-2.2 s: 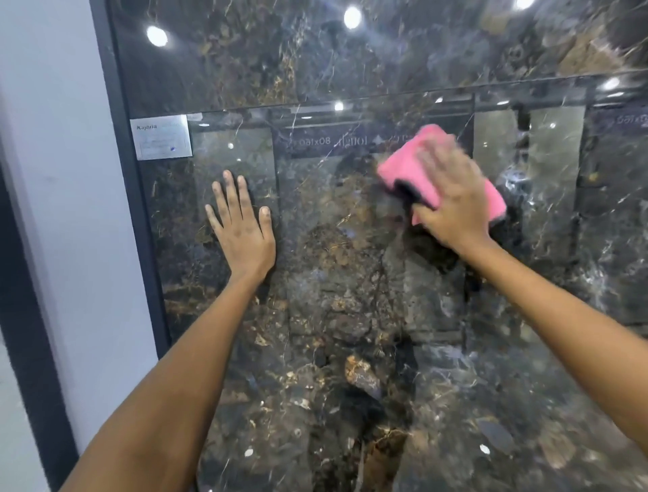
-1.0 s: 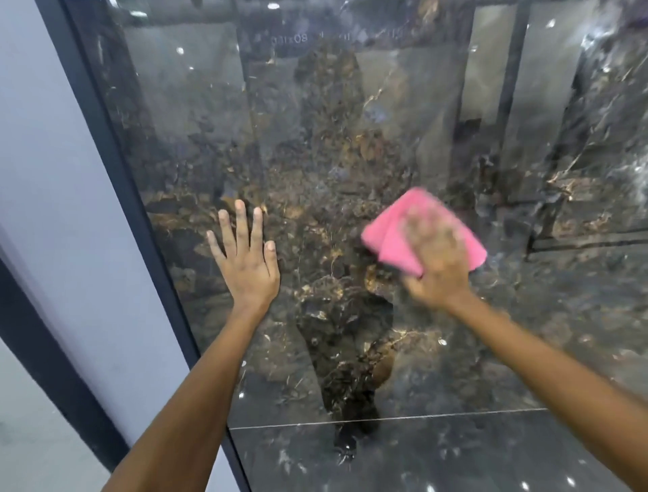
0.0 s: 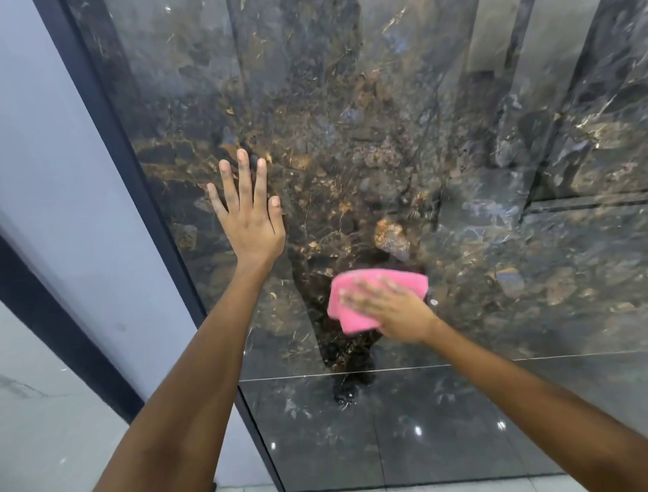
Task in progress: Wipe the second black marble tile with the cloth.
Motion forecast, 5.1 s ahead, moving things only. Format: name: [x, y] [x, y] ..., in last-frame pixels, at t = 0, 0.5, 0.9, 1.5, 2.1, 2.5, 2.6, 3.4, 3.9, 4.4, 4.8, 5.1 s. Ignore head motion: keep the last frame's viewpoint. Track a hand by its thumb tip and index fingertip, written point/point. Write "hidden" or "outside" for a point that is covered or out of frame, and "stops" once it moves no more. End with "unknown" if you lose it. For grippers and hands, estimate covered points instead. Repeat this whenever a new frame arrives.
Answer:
pink cleaning cloth: [375, 298] [403, 310] [347, 300] [380, 368] [432, 293] [512, 166] [572, 111] outside outside outside [610, 68] outside
left hand: [268, 190]/[253, 156] [278, 279]/[268, 252] [278, 282]/[270, 256] [278, 285]/[273, 260] [299, 268]/[290, 248] [350, 214]/[334, 181] [351, 212]/[337, 179] [372, 57]/[349, 3] [374, 57]/[348, 6] [373, 60]/[347, 7] [443, 111]/[418, 71] [437, 115]/[416, 72]
right hand: [377, 314]/[340, 293] [406, 327]/[375, 306] [347, 314]/[318, 305] [391, 361]/[349, 364] [432, 296]/[403, 274] [504, 178]/[527, 122] [531, 133]/[589, 68] outside outside outside [580, 109]/[582, 43] [580, 5]/outside

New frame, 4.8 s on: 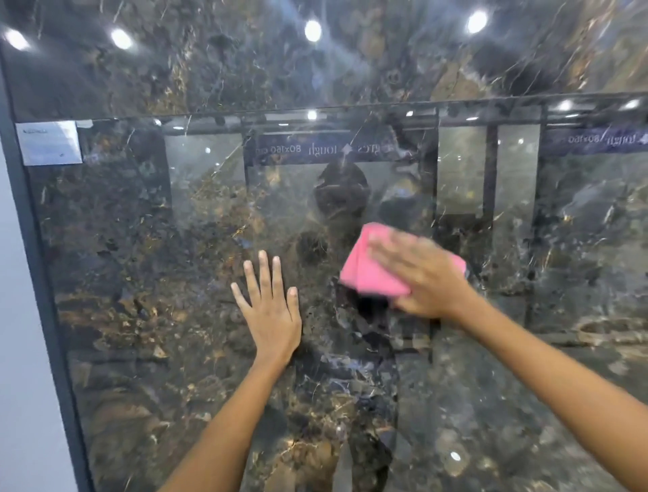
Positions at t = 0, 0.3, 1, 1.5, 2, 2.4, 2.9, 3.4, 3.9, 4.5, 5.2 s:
pink cleaning cloth: [397, 264] [384, 177] [391, 411] [329, 418] [381, 453] [318, 414] [381, 409] outside outside [393, 458] [423, 359]
left hand: [288, 285]/[268, 257] [286, 287]/[267, 258] [285, 288]/[267, 261] [253, 376]/[244, 351] [253, 397]/[243, 367] [254, 399]/[245, 370] [259, 403]/[245, 373] [263, 449]/[250, 422] [261, 452]/[246, 426] [261, 451]/[245, 426] [319, 314]/[307, 286]
right hand: [391, 288]/[368, 249] [364, 226]/[357, 173] [399, 417]/[359, 395] [348, 431]/[309, 413] [385, 463]/[344, 440] [316, 416]/[289, 399] [365, 438]/[347, 409] outside/[294, 490] outside [389, 486]/[360, 459] [422, 379]/[392, 342]

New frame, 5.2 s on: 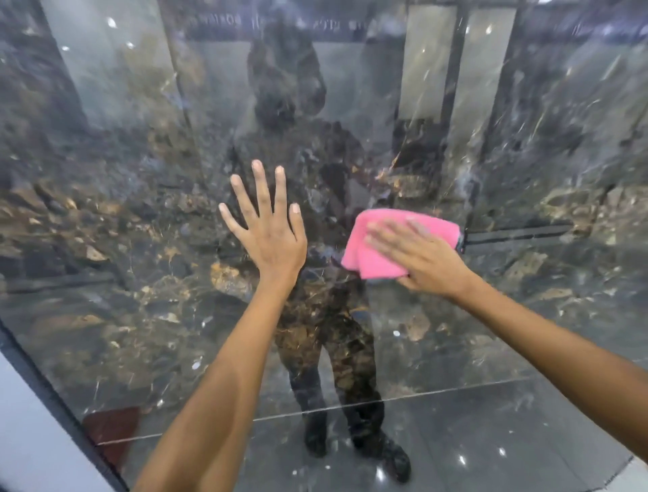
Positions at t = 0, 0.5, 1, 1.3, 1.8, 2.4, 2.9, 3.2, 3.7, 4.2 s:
pink cleaning cloth: [400, 242] [423, 172] [423, 113] outside outside [522, 107] [495, 115] [404, 285] [433, 314] [418, 326]
left hand: [288, 201]/[271, 168] [296, 128]/[279, 87] [301, 120]/[274, 73] [302, 121]/[274, 73] [346, 107]/[324, 76] [353, 134]/[329, 102] [314, 217]/[292, 189] [317, 217]/[298, 187] [318, 217]/[299, 189] [309, 280]/[293, 256]
right hand: [396, 263]/[370, 227] [420, 184]/[421, 126] [412, 147]/[393, 87] [415, 1]/outside outside [491, 138]/[521, 73] [451, 156]/[465, 93] [414, 293]/[376, 279] [436, 306]/[405, 291] [422, 329]/[391, 314]

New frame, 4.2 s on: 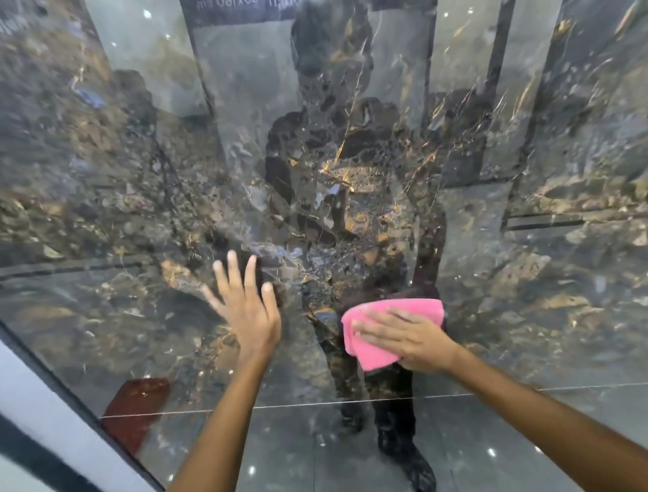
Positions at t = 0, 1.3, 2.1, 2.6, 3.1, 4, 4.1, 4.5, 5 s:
pink cleaning cloth: [390, 330] [345, 318] [366, 326] [394, 388] [407, 369] [467, 116] [471, 110] [534, 0] outside
left hand: [264, 279]/[248, 253] [256, 295]/[242, 267] [289, 334]/[281, 309] [289, 334]/[279, 311] [303, 331]/[288, 307] [353, 141]/[330, 99] [355, 121]/[336, 77] outside [390, 15]/outside
right hand: [397, 333]/[357, 316] [346, 335]/[311, 320] [362, 358]/[322, 337] [408, 402]/[365, 400] [419, 367]/[371, 364] [444, 157]/[438, 75] [475, 112]/[475, 20] [532, 39]/outside outside

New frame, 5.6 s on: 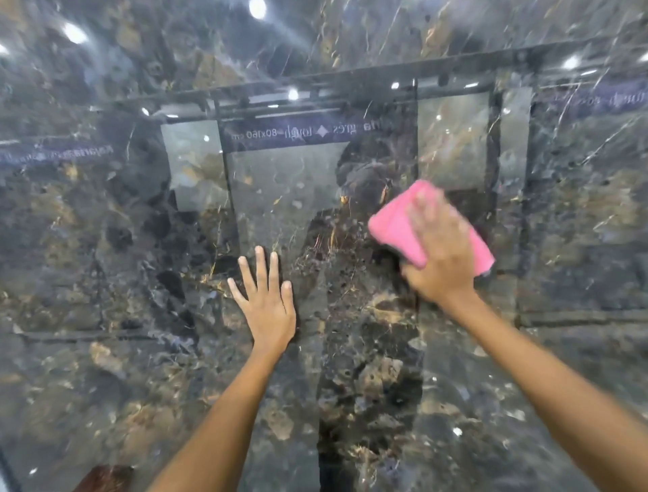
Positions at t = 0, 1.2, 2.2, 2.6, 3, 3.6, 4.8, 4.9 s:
pink cleaning cloth: [430, 231] [395, 460] [425, 300] [450, 260] [464, 225] [487, 67] [591, 214] [549, 305]
left hand: [282, 279]/[267, 253] [269, 376]/[258, 350] [284, 333]/[277, 315] [325, 277]/[313, 249] [330, 195]/[311, 169] [329, 199]/[308, 170] [378, 255]/[359, 230] [376, 289]/[357, 263]
right hand: [407, 257]/[412, 205] [395, 465]/[361, 445] [411, 317]/[410, 278] [438, 275]/[426, 241] [452, 248]/[431, 210] [462, 93]/[459, 35] [557, 239]/[580, 182] [528, 348]/[508, 309]

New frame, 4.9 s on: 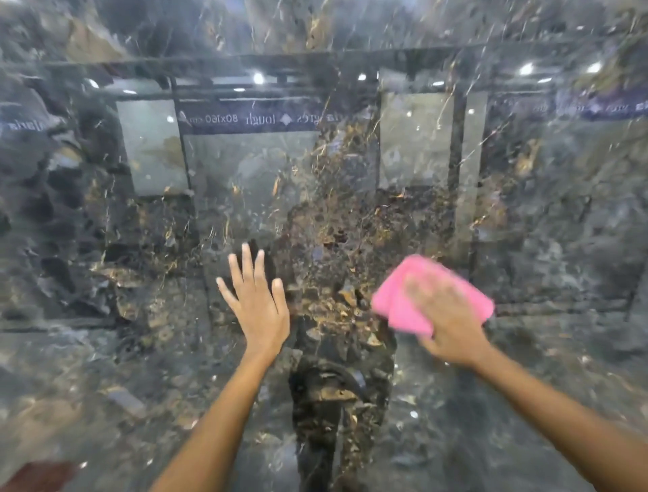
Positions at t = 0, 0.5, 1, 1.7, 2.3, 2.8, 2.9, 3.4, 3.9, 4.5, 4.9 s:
pink cleaning cloth: [430, 297] [346, 380] [412, 342] [389, 453] [417, 453] [465, 335] [519, 240] [557, 170] [511, 162] [628, 136] [520, 264]
left hand: [272, 279]/[257, 254] [269, 301]/[255, 273] [286, 355]/[279, 329] [286, 380]/[282, 353] [287, 375]/[281, 350] [373, 278]/[353, 253] [381, 244]/[362, 217] [380, 207]/[360, 175] [378, 208]/[357, 177] [433, 174]/[412, 147] [427, 183]/[409, 152]
right hand: [414, 337]/[393, 300] [346, 393]/[312, 378] [389, 377]/[383, 345] [388, 465]/[349, 451] [424, 459]/[379, 466] [463, 330]/[437, 310] [500, 256]/[496, 217] [542, 180]/[559, 125] [499, 189]/[470, 156] [593, 164]/[612, 101] [512, 292]/[482, 261]

